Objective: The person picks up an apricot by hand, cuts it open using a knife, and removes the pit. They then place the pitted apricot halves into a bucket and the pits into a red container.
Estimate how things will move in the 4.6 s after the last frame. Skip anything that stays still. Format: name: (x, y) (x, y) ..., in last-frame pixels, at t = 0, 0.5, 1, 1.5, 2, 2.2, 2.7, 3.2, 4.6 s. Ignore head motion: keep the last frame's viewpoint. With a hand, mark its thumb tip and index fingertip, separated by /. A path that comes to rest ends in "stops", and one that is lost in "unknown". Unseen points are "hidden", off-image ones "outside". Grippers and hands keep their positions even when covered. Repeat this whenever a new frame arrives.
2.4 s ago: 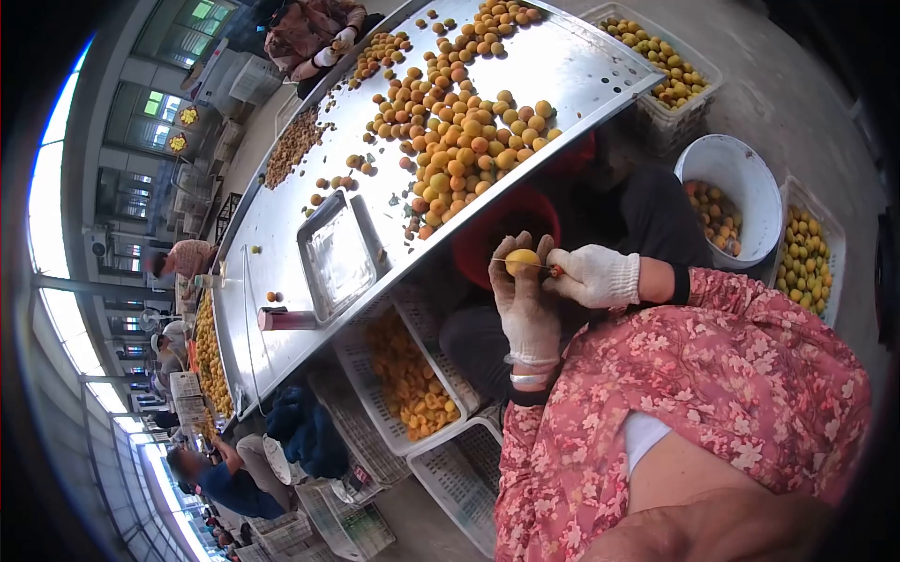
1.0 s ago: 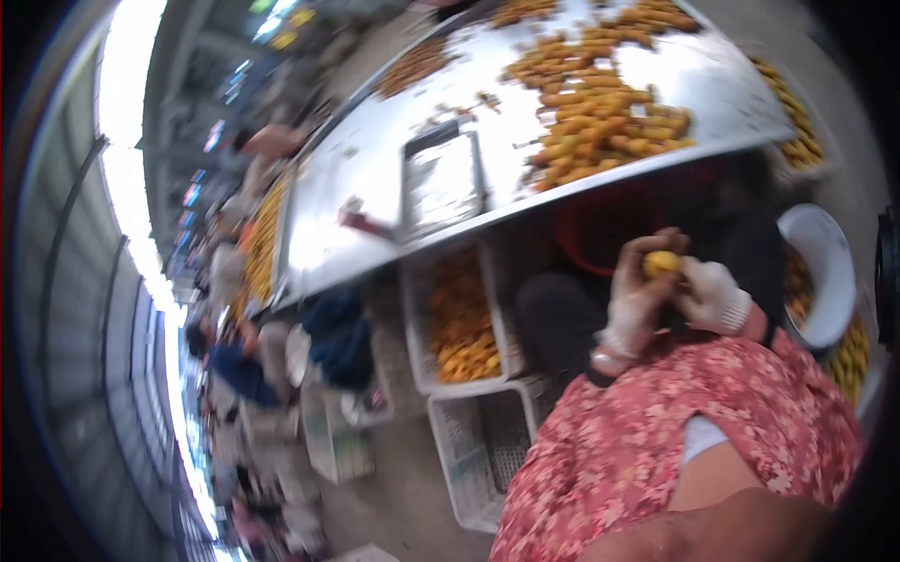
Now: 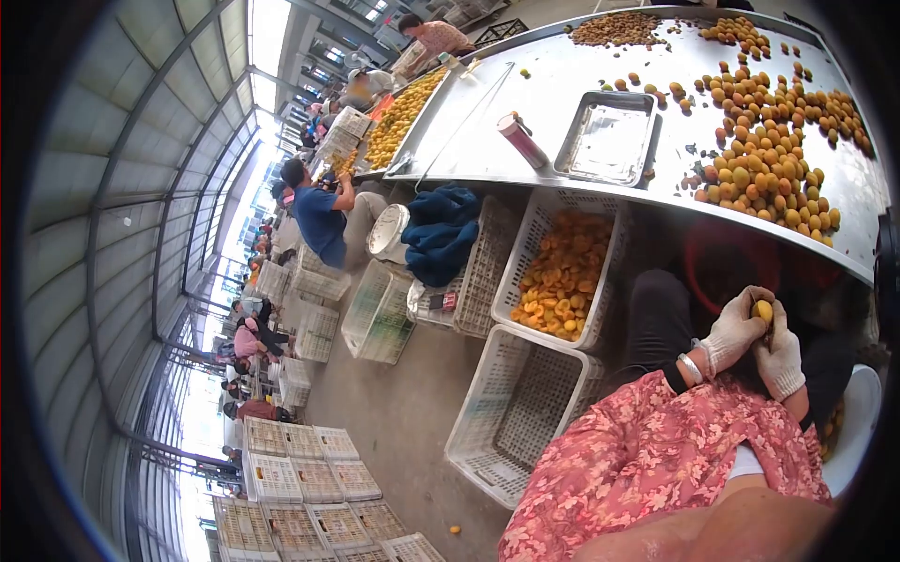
red-handled curved knife: hidden (759, 331) (776, 328) (800, 321) (825, 296) (820, 300) (815, 298) (823, 296) (790, 308)
yellow-orange apricot: (762, 312) (757, 307) (760, 303) (755, 310) (755, 332) (754, 334) (754, 341) (762, 354) (760, 339)
left hand: (760, 325)/(771, 299) (752, 314)/(762, 294) (752, 309)/(756, 284) (756, 311)/(764, 292) (768, 342)/(769, 323) (767, 343)/(766, 326) (769, 349)/(765, 330) (770, 368)/(774, 343) (770, 336)/(772, 332)
right hand: (761, 337)/(776, 297) (753, 330)/(763, 291) (763, 330)/(773, 296) (784, 318)/(790, 291) (804, 278)/(808, 257) (795, 285)/(801, 262) (791, 283)/(799, 268) (813, 274)/(813, 273) (776, 312)/(779, 308)

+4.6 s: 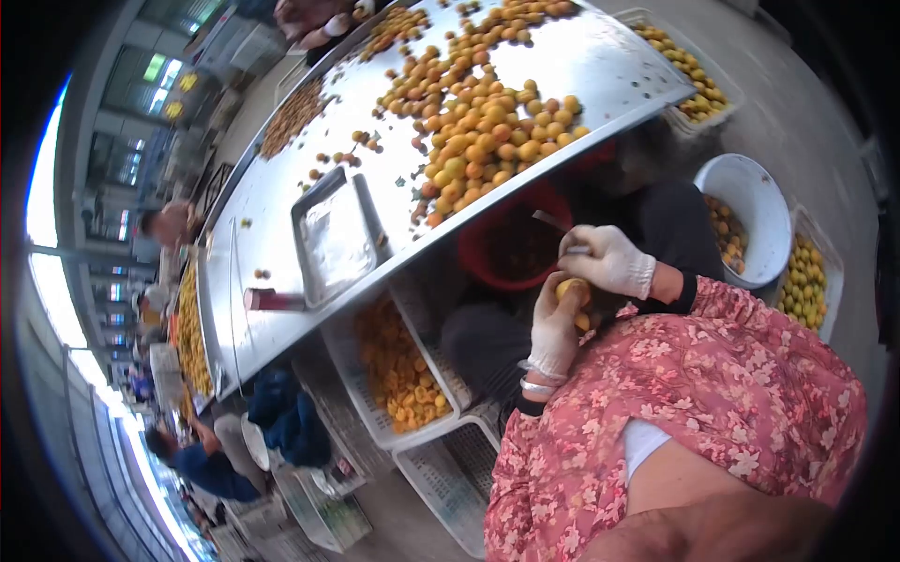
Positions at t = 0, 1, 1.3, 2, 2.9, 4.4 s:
red-handled curved knife: (577, 243) (635, 201) (625, 249) (625, 227) (568, 264) (590, 286)
yellow-green apricot: hidden hidden hidden (441, 180) (534, 273) (541, 278)
left hand: (578, 285)/(579, 275) (364, 336)/(362, 328) (429, 209)/(420, 202) (450, 191)/(433, 175) (547, 289)/(519, 248) (544, 294)/(527, 254)
right hand: (565, 262)/(566, 254) (625, 166)/(603, 181) (616, 242)/(596, 257) (618, 232)/(615, 260) (566, 283)/(568, 279) (584, 301)/(586, 294)

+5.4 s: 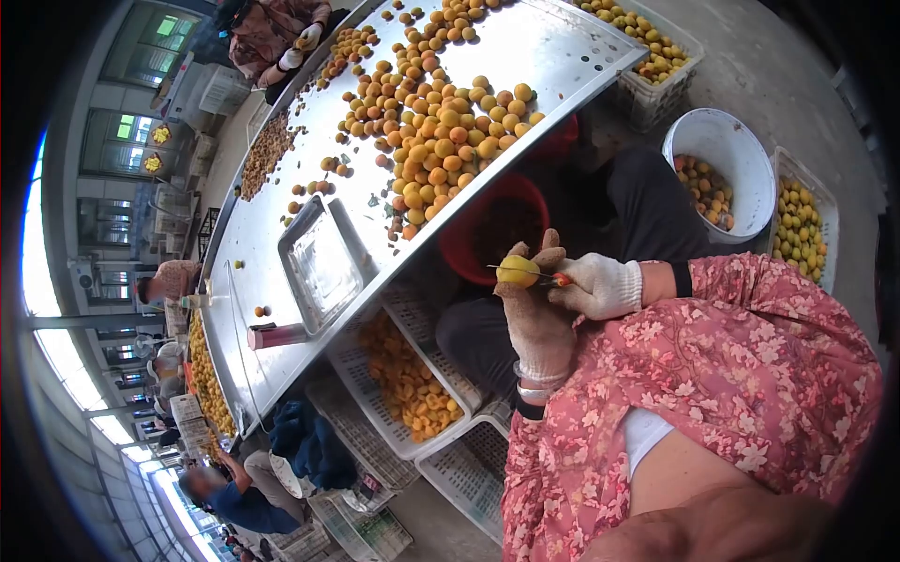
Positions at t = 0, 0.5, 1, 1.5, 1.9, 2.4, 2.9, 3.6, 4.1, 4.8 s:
red-handled curved knife: (558, 280) (556, 269) (557, 264) (555, 263) (554, 271) (558, 264) (555, 275) (568, 277) (576, 278) (576, 273)
yellow-green apricot: (517, 273) (516, 262) (523, 254) (520, 250) (522, 256) (523, 255) (521, 267) (536, 273) (543, 274) (546, 271)
left hand: (502, 288)/(521, 244) (491, 277)/(514, 240) (516, 262)/(522, 234) (502, 259)/(523, 230) (497, 268)/(534, 235) (514, 262)/(534, 236) (530, 261)/(521, 243) (551, 272)/(537, 249) (557, 284)/(533, 250) (554, 296)/(534, 257)
right hand: (550, 296)/(550, 283) (550, 287)/(552, 276) (552, 284)/(553, 276) (551, 282)/(551, 274) (548, 289)/(549, 281) (554, 281)/(557, 274) (552, 290)/(556, 272) (560, 296)/(556, 302) (566, 294)/(564, 275) (568, 277)/(542, 243)

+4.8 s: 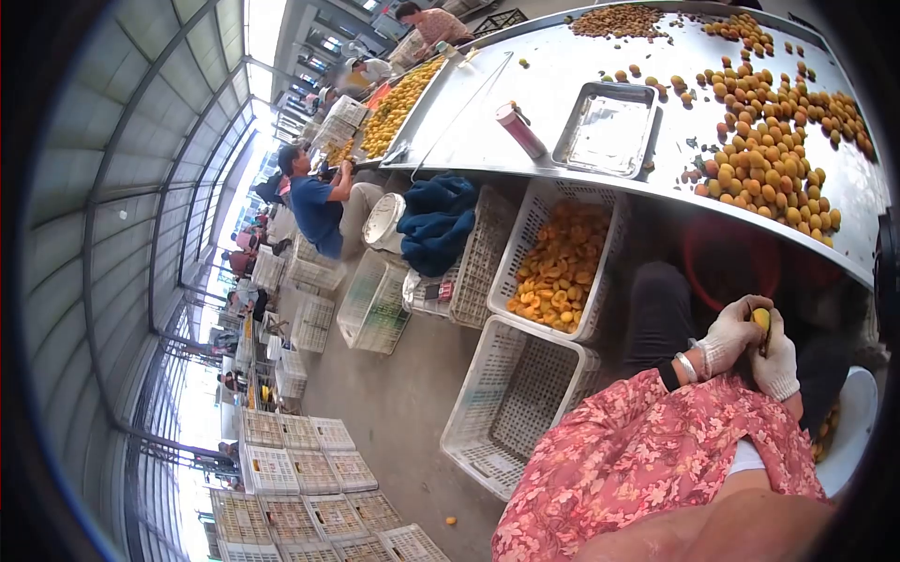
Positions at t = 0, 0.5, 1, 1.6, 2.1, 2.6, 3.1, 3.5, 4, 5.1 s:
red-handled curved knife: (764, 346) (764, 348) (771, 342) (782, 334) (797, 323) (787, 324) (785, 319) (801, 333) (844, 299) (810, 329)
yellow-green apricot: (761, 320) (760, 321) (757, 319) (756, 320) (772, 325) (764, 331) (761, 315) (755, 320) (756, 339) (746, 355)
left hand: (758, 337)/(771, 304) (756, 340)/(769, 306) (751, 337)/(768, 304) (758, 324)/(765, 304) (755, 317)/(764, 315) (565, 282)/(565, 273) (759, 335)/(766, 296) (758, 328)/(760, 308) (758, 348)/(766, 325) (755, 363)/(758, 347)
right hand: (758, 342)/(771, 305) (757, 344)/(773, 305) (752, 342)/(766, 302) (759, 342)/(768, 312) (786, 314)/(780, 317) (774, 321)/(771, 323) (766, 309)/(764, 304) (785, 331)/(777, 333) (826, 285)/(817, 281) (782, 310)/(785, 303)

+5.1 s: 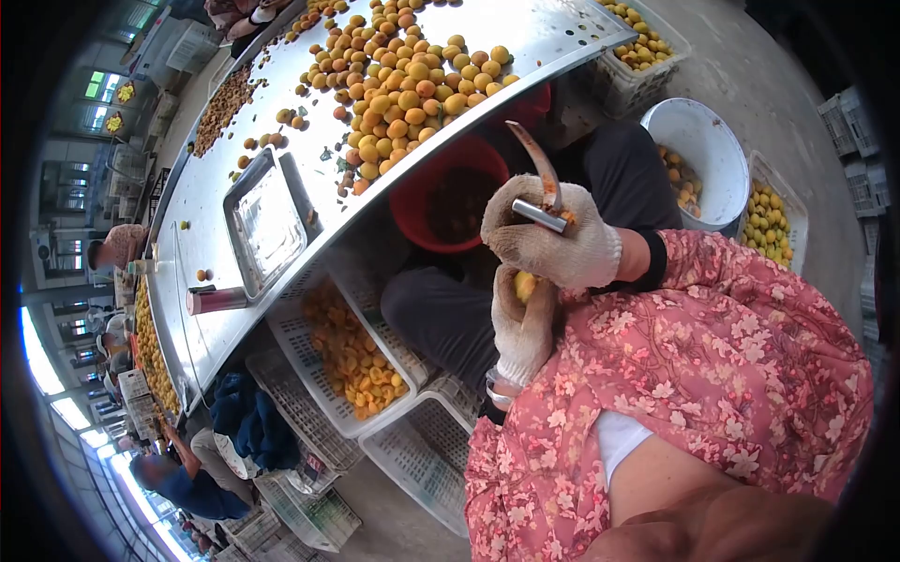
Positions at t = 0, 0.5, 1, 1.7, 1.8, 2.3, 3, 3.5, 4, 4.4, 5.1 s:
red-handled curved knife: (553, 211) (557, 187) (568, 203) (539, 227) (546, 225) (531, 199) (548, 194) (555, 169) (569, 191) (573, 193) (553, 172)
yellow-green apricot: (526, 285) (529, 283) (531, 284) (544, 299) (541, 297) (559, 304) (544, 294) (545, 292) (541, 283) stops
left hand: (543, 281)/(530, 261) (545, 276)/(532, 259) (551, 277)/(539, 258) (565, 294)/(557, 269) (561, 292)/(553, 269) (577, 309)/(563, 277) (567, 293)/(548, 267) (569, 284)/(546, 268) (566, 283)/(549, 269) (568, 285)/(552, 266) (562, 288)/(544, 258)
right hand: (494, 244)/(490, 231) (501, 229)/(496, 221) (509, 238)/(501, 220) (499, 268)/(494, 258) (501, 270)/(498, 256) (500, 241)/(511, 246) (504, 222)/(510, 223) (518, 177)/(519, 190) (516, 214)/(516, 211) (520, 218)/(519, 215) (506, 192)/(510, 198)

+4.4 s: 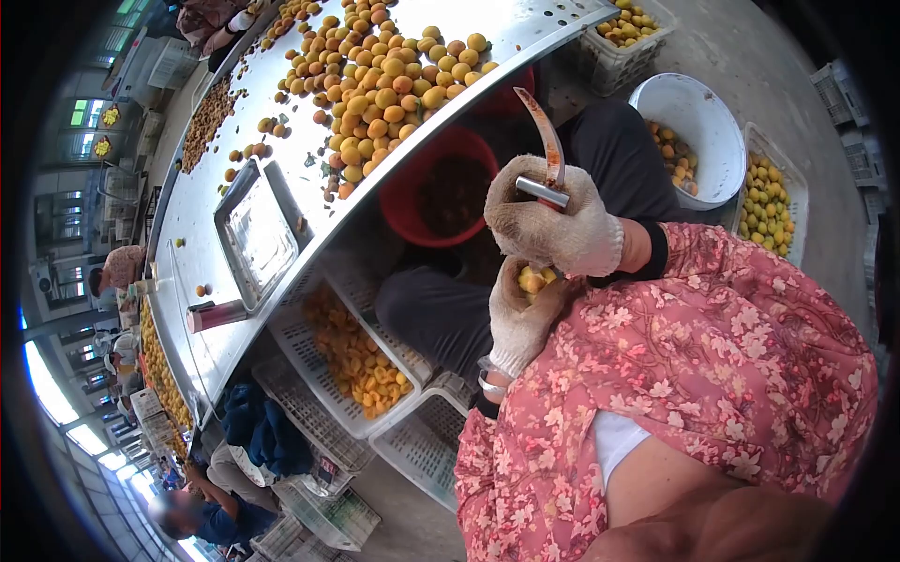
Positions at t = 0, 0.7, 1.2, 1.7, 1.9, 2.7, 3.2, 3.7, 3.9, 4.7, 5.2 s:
red-handled curved knife: (554, 188) (532, 165) (534, 205) (525, 167) (520, 171) (466, 195) (450, 220) (422, 274) (416, 285) (438, 265) (467, 341)
yellow-green apricot: (534, 278) (532, 280) (527, 289) (531, 287) (523, 288) (497, 285) (488, 298) (470, 326) (472, 336) (455, 354) (469, 362)
left hand: (560, 280)/(543, 260) (553, 283)/(534, 253) (558, 282)/(534, 258) (564, 284)/(537, 269) (555, 279)/(528, 268) (514, 283)/(484, 269) (507, 298)/(478, 286) (489, 325)/(456, 310) (487, 336)/(448, 317) (477, 347)/(451, 338) (486, 352)/(461, 336)
right hand: (497, 220)/(497, 217) (484, 192)/(488, 197) (480, 238)/(482, 236) (486, 175)/(494, 195) (480, 175)/(488, 197) (432, 206)/(434, 217) (414, 206)/(423, 229) (393, 295)/(397, 301) (391, 302)/(397, 309) (390, 243)/(398, 267) (482, 359)/(446, 355)

